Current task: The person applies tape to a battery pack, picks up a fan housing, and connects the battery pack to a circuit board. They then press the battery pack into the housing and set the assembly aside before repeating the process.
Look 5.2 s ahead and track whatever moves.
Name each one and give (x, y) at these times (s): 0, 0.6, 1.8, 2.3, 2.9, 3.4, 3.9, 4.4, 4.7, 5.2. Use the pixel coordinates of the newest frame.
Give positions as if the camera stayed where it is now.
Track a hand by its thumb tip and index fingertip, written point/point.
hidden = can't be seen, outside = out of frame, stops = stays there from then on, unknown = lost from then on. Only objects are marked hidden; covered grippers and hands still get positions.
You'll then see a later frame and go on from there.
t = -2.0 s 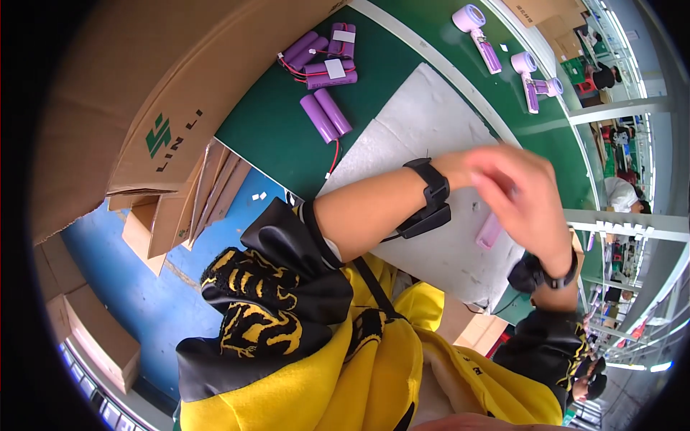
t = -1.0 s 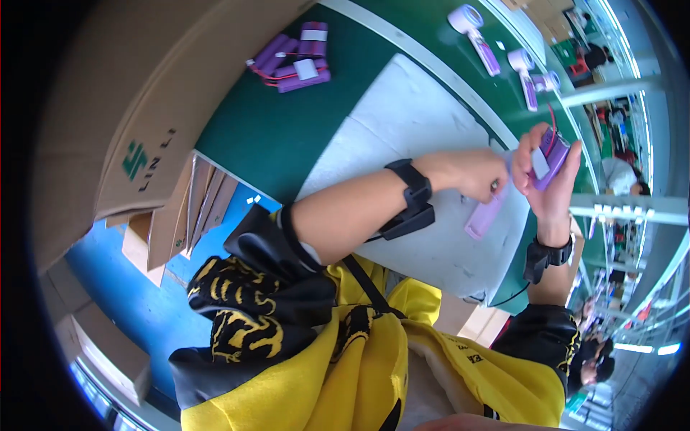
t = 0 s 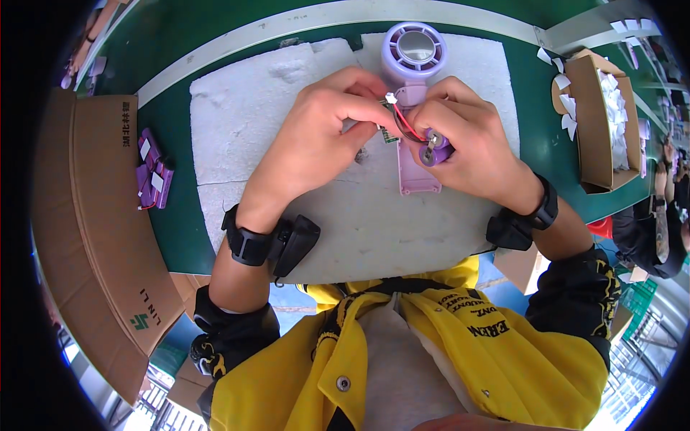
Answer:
purple two-cell battery pack: (434, 148) (467, 137) (446, 151) (450, 144) (450, 144) (452, 130) (451, 125) (453, 122) (465, 120) (463, 130)
lilac handheld fan housing: (415, 113) (415, 113) (415, 113) (415, 113) (415, 113) (416, 130) (417, 128) (420, 128) stops
small green circuit board: (387, 122) (378, 120) (373, 117) (377, 113) (393, 107) (412, 109) (414, 108) (421, 107) (424, 108) (424, 118)
left hand: (372, 124)/(396, 110) (392, 139)/(396, 121) (370, 140)/(383, 110) (374, 141)/(376, 109) (375, 125)/(400, 92) (386, 125)/(407, 94) (391, 125)/(404, 100) (396, 122)/(407, 100) (395, 123)/(417, 98) (395, 130)/(419, 100)
right hand: (417, 139)/(421, 127) (420, 128)/(421, 117) (408, 142)/(407, 138) (410, 133)/(409, 129) (411, 135)/(413, 123) (415, 122)/(421, 92) (417, 122)/(418, 89) (417, 120)/(421, 90) (433, 117)/(435, 96) (437, 124)/(439, 109)

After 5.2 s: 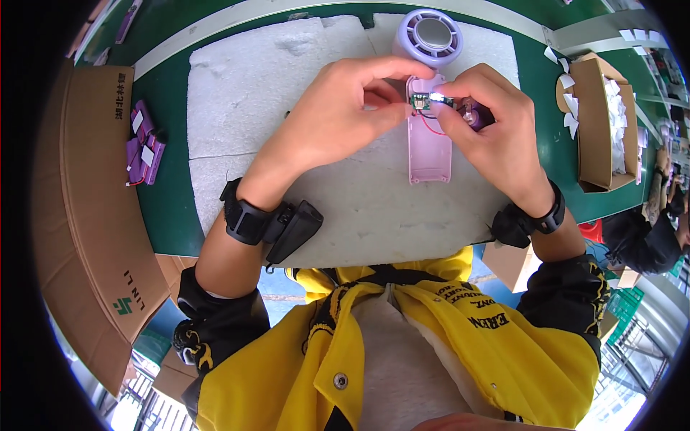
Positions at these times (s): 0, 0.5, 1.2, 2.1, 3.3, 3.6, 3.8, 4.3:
purple two-cell battery pack: (474, 114) (474, 117) (479, 110) (456, 96) (443, 103) (445, 101) (444, 98) (463, 96)
lilac handheld fan housing: (429, 108) (429, 110) (430, 111) (401, 87) (395, 89) (399, 88) (402, 85) (415, 81)
small green circuit board: (431, 101) (431, 102) (431, 98) (400, 70) (394, 81) (399, 78) (401, 75) (415, 73)
white tape backing paper: hidden hidden hidden (469, 94) (454, 96) (456, 94) (457, 91) (470, 86)
left hand: (401, 110)/(427, 82) (405, 105)/(430, 80) (404, 98)/(432, 78) (382, 86)/(409, 63) (376, 95)/(403, 73) (384, 92)/(407, 70) (386, 90)/(410, 69) (403, 88)/(424, 64)
right hand: (443, 108)/(447, 93) (446, 108)/(450, 93) (446, 101)/(451, 88) (466, 96)/(462, 75) (454, 111)/(459, 106) (463, 109)/(465, 104) (464, 108)/(466, 105) (479, 96)/(484, 95)

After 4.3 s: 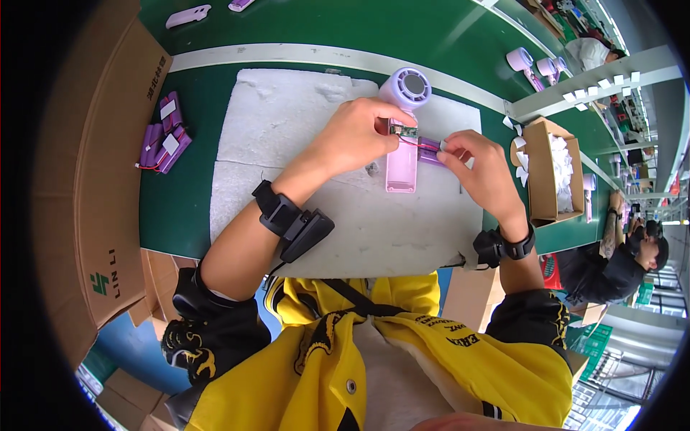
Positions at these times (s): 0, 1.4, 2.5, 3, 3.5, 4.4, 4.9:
purple two-cell battery pack: (437, 152) (442, 181) (408, 171) (407, 167) (411, 160) (410, 190) (328, 15)
lilac handheld fan housing: (403, 137) (454, 112) (434, 110) (430, 111) (435, 116) (386, 151) (302, 12)
small green circuit board: (403, 130) (393, 137) (406, 139) (406, 141) (399, 137) (430, 150) hidden
left hand: (393, 142)/(411, 125) (386, 148)/(403, 126) (389, 147)/(408, 129) (384, 143)/(411, 126) (393, 162)/(404, 133) (429, 168)/(439, 139) (429, 141)/(412, 142)
right hand: (449, 152)/(454, 151) (441, 212)/(406, 159) (406, 210)/(403, 156) (406, 206)/(410, 174) (396, 197)/(407, 156) (429, 204)/(431, 164) (327, 42)/(323, 21)

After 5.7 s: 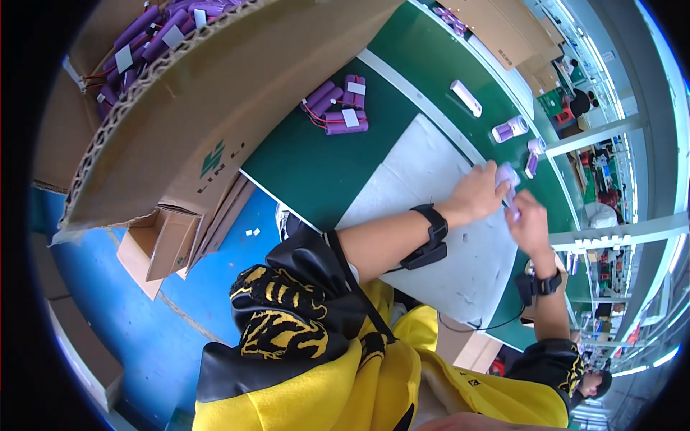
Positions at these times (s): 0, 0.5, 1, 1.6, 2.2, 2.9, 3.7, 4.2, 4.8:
purple two-cell battery pack: (355, 92) (355, 92) (396, 106) (489, 250) (488, 249) (495, 247) (489, 244) stops
lilac handheld fan housing: (510, 192) (476, 237) (479, 243) (487, 232) (481, 225) stops
left hand: (500, 184)/(490, 180) (496, 214)/(501, 207) (484, 234)/(490, 222) (465, 238)/(467, 231) (449, 223)/(463, 221) (451, 224)/(467, 227) (467, 225)/(461, 221) (463, 221)/(461, 221) (455, 227)/(461, 225)
right hand: (507, 212)/(514, 209) (405, 163)/(399, 141) (434, 82)/(424, 81) (491, 224)/(490, 230) (461, 239)/(478, 244) (464, 241)/(474, 237) (465, 231)/(473, 226) (458, 238)/(464, 233) (461, 238)/(464, 230)

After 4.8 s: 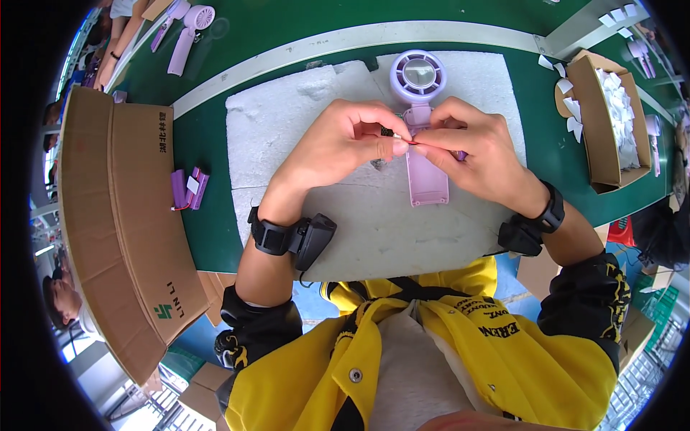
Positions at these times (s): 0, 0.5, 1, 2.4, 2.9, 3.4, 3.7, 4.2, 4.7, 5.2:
purple two-cell battery pack: (459, 154) (459, 154) (460, 152) (465, 133) (467, 128) (479, 122) (476, 130) (478, 131) (472, 147) (463, 144)
small green circuit board: (390, 134) (397, 129) (400, 123) (429, 117) (427, 116) (434, 121) (434, 124) (434, 125) (436, 128) (414, 117)
left hand: (398, 150)/(409, 140) (393, 148)/(410, 124) (396, 146)/(404, 117) (410, 135)/(419, 112) (409, 131)/(420, 110) (416, 139)/(428, 114) (414, 136)/(429, 114) (414, 134)/(432, 114) (417, 130)/(434, 119) (400, 130)/(423, 110)
right hand: (426, 151)/(419, 141) (427, 151)/(422, 142) (429, 147)/(428, 139) (428, 132)/(431, 103) (432, 125)/(432, 101) (449, 125)/(444, 108) (447, 127)/(442, 111) (447, 124)/(446, 109) (447, 159)/(464, 130) (470, 159)/(469, 132)

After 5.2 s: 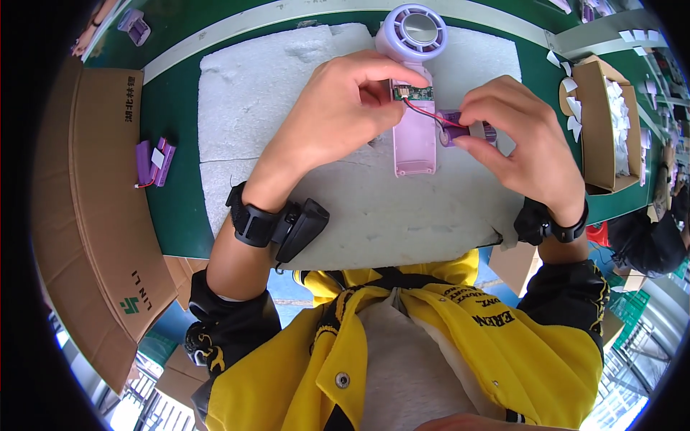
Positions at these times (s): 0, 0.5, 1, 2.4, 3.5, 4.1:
purple two-cell battery pack: (464, 128) (456, 128) (459, 129) (452, 127) (458, 145) (447, 164)
left hand: (396, 106)/(424, 87) (392, 109)/(419, 89) (391, 108)/(418, 88) (384, 109)/(411, 89) (391, 111)/(410, 80) (393, 109)/(413, 80)
right hand: (469, 145)/(474, 116) (478, 149)/(479, 140) (477, 146)/(481, 137) (575, 117)/(583, 97) (474, 201)/(422, 102) (456, 204)/(424, 125)

